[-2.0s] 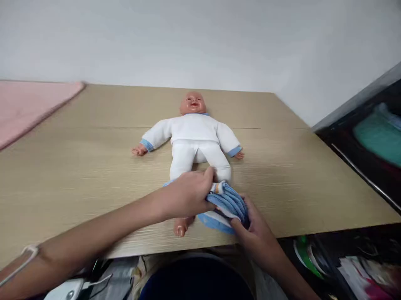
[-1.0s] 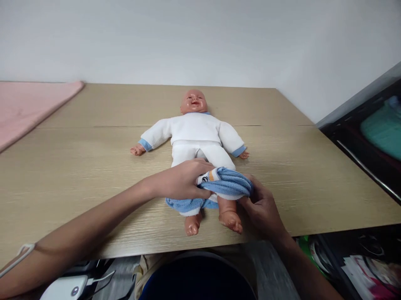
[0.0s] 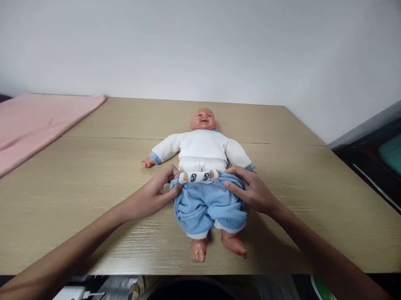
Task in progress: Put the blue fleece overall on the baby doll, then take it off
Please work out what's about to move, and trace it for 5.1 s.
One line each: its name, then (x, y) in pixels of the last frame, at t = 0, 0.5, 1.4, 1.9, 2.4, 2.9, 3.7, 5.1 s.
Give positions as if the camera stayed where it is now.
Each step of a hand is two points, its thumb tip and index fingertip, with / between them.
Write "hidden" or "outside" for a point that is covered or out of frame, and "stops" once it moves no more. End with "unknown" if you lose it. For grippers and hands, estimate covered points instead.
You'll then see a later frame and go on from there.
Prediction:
blue fleece overall: (208, 202) (209, 193) (211, 188) (212, 186) (211, 183) (211, 186) (211, 186) (210, 189)
left hand: (184, 183)/(181, 185) (182, 166)/(182, 165) (185, 164)/(184, 166) (187, 157)/(190, 160) (191, 144)/(189, 152) (184, 155)/(183, 159) (184, 166)/(186, 162) unknown
right hand: (224, 180)/(224, 179) (220, 160)/(222, 161) (230, 161)/(229, 165) (232, 157)/(229, 158) (222, 144)/(224, 152) (234, 152)/(228, 153) (231, 164)/(231, 165) (236, 151)/(226, 159)

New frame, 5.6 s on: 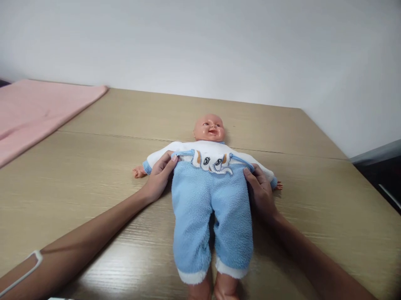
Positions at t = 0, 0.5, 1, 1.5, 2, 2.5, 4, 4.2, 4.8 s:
blue fleece overall: (212, 207) (210, 201) (208, 199) (206, 195) (208, 200) (207, 199) (210, 197) stops
left hand: (178, 156)/(179, 163) (179, 154)/(177, 157) (173, 156)/(175, 156) (175, 169)/(177, 167) (163, 155)/(167, 156) (171, 141)/(171, 150) unknown
right hand: (244, 167)/(242, 171) (222, 149)/(220, 136) unknown

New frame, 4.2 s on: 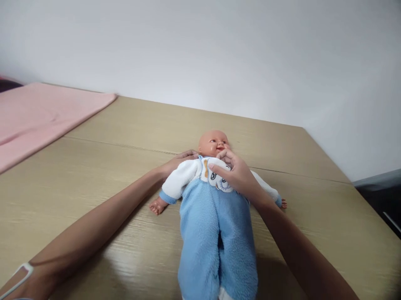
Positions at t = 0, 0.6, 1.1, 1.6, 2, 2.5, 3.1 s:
left hand: (199, 152)/(196, 155) (194, 169)/(193, 163) (194, 170)/(191, 161) (247, 178)/(243, 168) (257, 181)/(253, 177) (253, 195)/(255, 194) (257, 176)/(245, 172)
right hand: (208, 164)/(218, 163) (220, 163)/(223, 165) (242, 175)/(242, 174) (268, 202)/(270, 187) (277, 191)/(282, 177) (244, 188)/(248, 175) (254, 187)/(250, 192)

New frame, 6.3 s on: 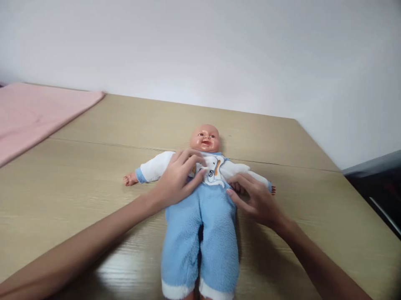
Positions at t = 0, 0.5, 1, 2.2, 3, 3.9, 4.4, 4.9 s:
baby doll: (203, 183) (203, 183) (207, 185) (203, 185) (205, 187) (196, 188) (191, 183) (182, 179)
blue fleece overall: (201, 215) (203, 214) (209, 216) (205, 211) (206, 219) (195, 221) (189, 219) (179, 217)
left hand: (204, 170)/(206, 167) (175, 180)/(176, 182) (179, 179)/(178, 185) (175, 176)/(175, 178) (200, 183)/(202, 177) (205, 153)/(196, 148) (186, 145)/(185, 141) (163, 140)/(180, 138)
right hand: (228, 188)/(229, 188) (235, 179)/(238, 186) (236, 178)/(238, 185) (230, 182)/(232, 181) (256, 186)/(261, 168) (225, 179)/(225, 172) (211, 172)/(209, 175) (205, 174)/(202, 172)

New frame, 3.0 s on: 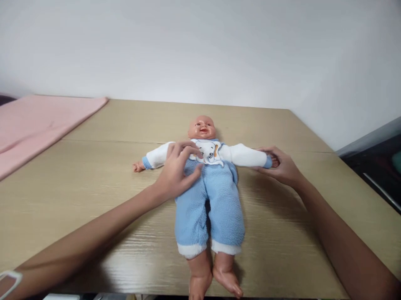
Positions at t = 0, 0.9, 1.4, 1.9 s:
baby doll: (206, 168) (197, 167) (192, 163) (184, 160)
blue fleece overall: (207, 193) (198, 197) (192, 195) (184, 194)
left hand: (200, 163)/(201, 157) (202, 135)/(195, 134) (185, 130)/(185, 129) (165, 128)/(180, 129)
right hand: (253, 167)/(256, 152) (222, 159)/(223, 155) (209, 153)/(208, 157) (204, 154)/(201, 156)

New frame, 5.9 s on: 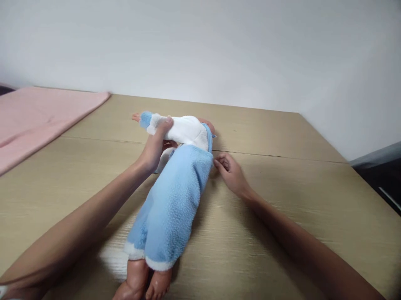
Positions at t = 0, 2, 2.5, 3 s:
baby doll: hidden (201, 181) (204, 183) (216, 198)
blue fleece overall: (177, 198) (192, 213) (197, 215) (219, 238)
right hand: (215, 161)/(215, 163) (240, 166)/(231, 170) (240, 165)/(231, 166) (253, 170)/(242, 171)

